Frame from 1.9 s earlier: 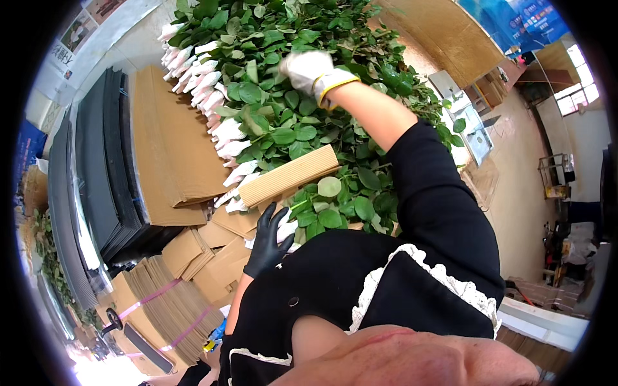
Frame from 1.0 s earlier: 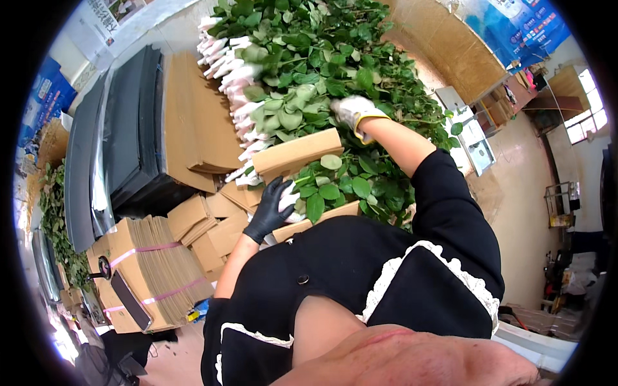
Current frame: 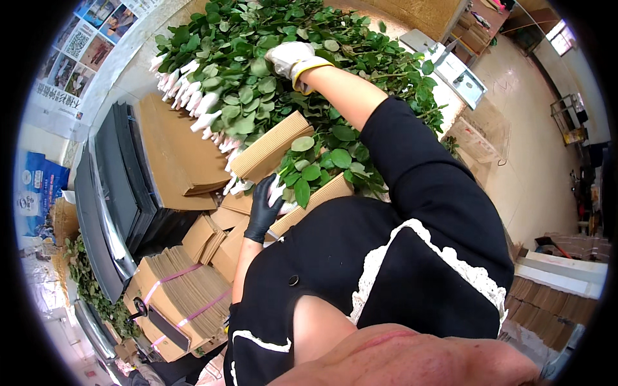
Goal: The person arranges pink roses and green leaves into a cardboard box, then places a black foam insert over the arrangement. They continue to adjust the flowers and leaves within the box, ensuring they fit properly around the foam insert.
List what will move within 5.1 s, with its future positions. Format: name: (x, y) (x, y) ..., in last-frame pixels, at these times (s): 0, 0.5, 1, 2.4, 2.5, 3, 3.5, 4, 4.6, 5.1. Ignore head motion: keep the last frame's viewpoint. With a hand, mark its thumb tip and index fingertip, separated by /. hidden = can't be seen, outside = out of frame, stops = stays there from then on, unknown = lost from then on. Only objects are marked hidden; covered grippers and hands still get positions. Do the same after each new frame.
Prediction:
rose with white mesh sleeve: hidden hidden (267, 83) (236, 42) (263, 51) (320, 154) (313, 165) hidden hidden hidden
rose with white mesh sleeve: hidden hidden hidden hidden hidden hidden hidden (226, 62) (222, 48) (234, 82)
left hand: (282, 199)/(273, 177) (283, 201)/(274, 178) (291, 203)/(276, 180) (289, 203)/(277, 182) (287, 202)/(276, 181) (286, 196)/(277, 174) (290, 201)/(279, 180) (292, 207)/(281, 188) (287, 205)/(274, 189) (281, 200)/(267, 181)
right hand: (280, 65)/(275, 62) (303, 94)/(300, 90) (270, 73)/(262, 72) (284, 16)/(267, 11) (316, 42)/(290, 30) (346, 132)/(337, 129) (326, 134)/(325, 129) (240, 57)/(238, 55) (228, 45)/(231, 42) (241, 88)/(230, 82)

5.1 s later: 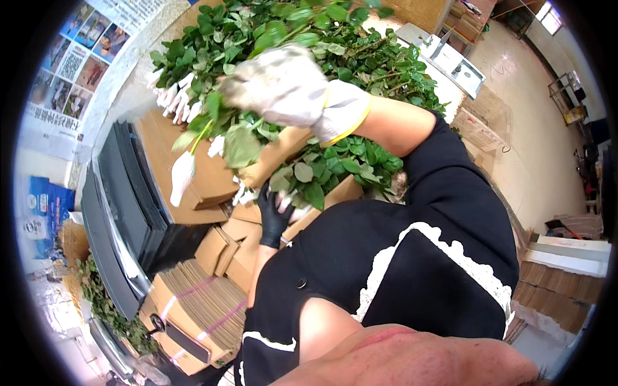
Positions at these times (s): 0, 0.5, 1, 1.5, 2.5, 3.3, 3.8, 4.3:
rose with white mesh sleeve: hidden hidden (219, 61) (231, 76) (262, 114) stops
rose with white mesh sleeve: hidden hidden hidden hidden hidden (234, 72) (196, 68) (313, 157)
right hand: (245, 98)/(233, 92) (238, 66)/(240, 65) (231, 59)/(224, 56) (222, 36)/(212, 29) (261, 56)/(265, 55) (249, 73)/(246, 73) (212, 73)/(205, 70) (333, 137)/(326, 135)

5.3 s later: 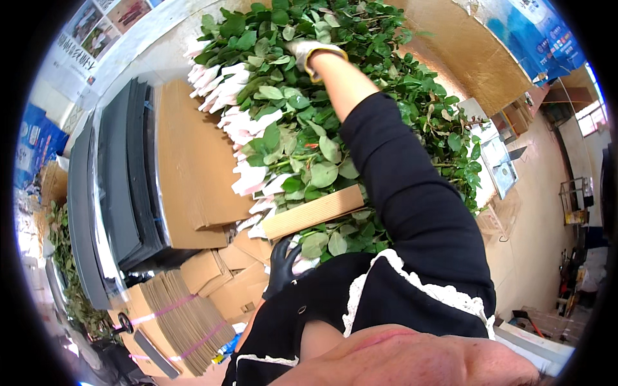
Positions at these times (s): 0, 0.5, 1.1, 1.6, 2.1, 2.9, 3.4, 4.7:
left hand: (307, 270)/(296, 247) (303, 308)/(307, 291) (335, 339)/(357, 312) (237, 285)/(235, 268) (260, 272)/(258, 273) (274, 289)/(275, 280) (267, 287)/(270, 279) (288, 252)/(280, 228)
right hand: (290, 60)/(291, 60) (312, 53)/(312, 50) (297, 84)/(299, 84) (315, 21)/(317, 16) (314, 27)/(314, 18) (342, 135)/(338, 131) (348, 131)/(336, 114) (383, 228)/(380, 209)

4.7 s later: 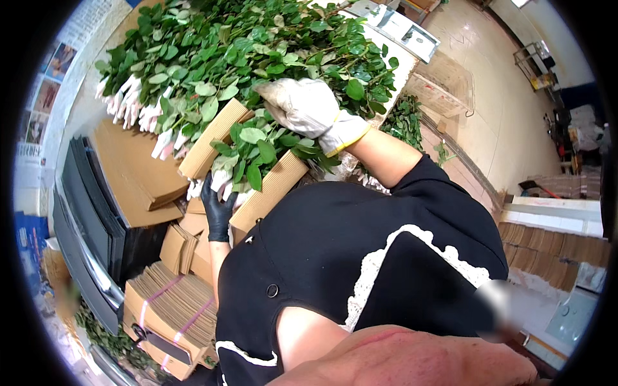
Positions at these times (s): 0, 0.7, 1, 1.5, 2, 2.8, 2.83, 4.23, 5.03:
pink rose: hidden hidden hidden hidden hidden hidden hidden (226, 110) (215, 101)
left hand: (235, 193)/(216, 174) (238, 193)/(220, 178) (223, 182)/(220, 184) (217, 244)/(200, 241) (236, 187)/(238, 183) (239, 212)/(237, 208) (244, 204)/(246, 201) (254, 202)/(238, 177) (251, 196)/(242, 182)
right hand: (273, 117)/(260, 101) (266, 173)/(245, 168) (269, 170)/(248, 167) (269, 169)/(249, 165) unknown

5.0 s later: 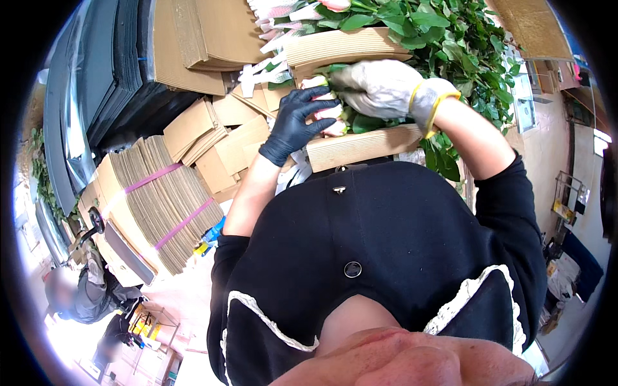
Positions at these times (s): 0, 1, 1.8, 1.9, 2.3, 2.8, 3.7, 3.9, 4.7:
pink rose: (391, 12) (395, 16) (377, 77) (377, 76) (372, 78) (368, 71) stops
left hand: (333, 125)/(334, 103) (334, 100)/(333, 69) (336, 104)/(334, 85) (338, 108)/(338, 88) (334, 106)/(332, 87) (323, 105)/(326, 81) (338, 134)/(337, 96) (257, 128)/(247, 116) (257, 151)/(255, 133)
right hand: (352, 90)/(338, 75) (390, 11)/(388, 11) (350, 74)/(354, 68) (349, 73)/(353, 65) (351, 77)/(350, 70) (363, 89)/(351, 70) (352, 117)/(358, 109) (365, 116)/(357, 99) (398, 130)/(386, 112)

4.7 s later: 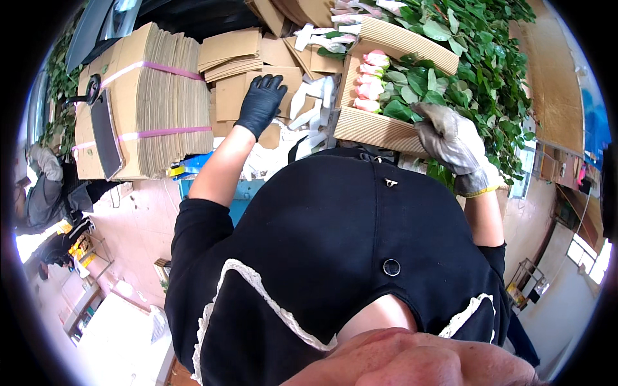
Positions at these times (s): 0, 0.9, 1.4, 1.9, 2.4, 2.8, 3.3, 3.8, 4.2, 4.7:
small cardboard divider: (274, 87) (387, 85) (380, 83) hidden hidden hidden hidden hidden hidden hidden
bunch of white mesh sleeves: (301, 125) (301, 125) (301, 125) (301, 125) (301, 125) (301, 125) (301, 125) (302, 143) (247, 175) hidden
left hand: (274, 104)/(282, 87) (374, 112)/(393, 88) (359, 109)/(376, 87) (349, 99)/(378, 70) (345, 75)/(374, 74) (373, 114)/(386, 65) (376, 96)/(377, 83) (297, 127)/(296, 110) (268, 198)/(265, 182) (260, 136)/(268, 118)
right hand: (424, 126)/(419, 107) (392, 93)/(397, 95) (412, 62)/(419, 39) (391, 127)/(388, 109) (386, 95)/(392, 94) (397, 85)/(401, 74) (385, 110)/(390, 59) (367, 65)/(371, 59) (371, 65)/(374, 61) (372, 66)/(376, 62)

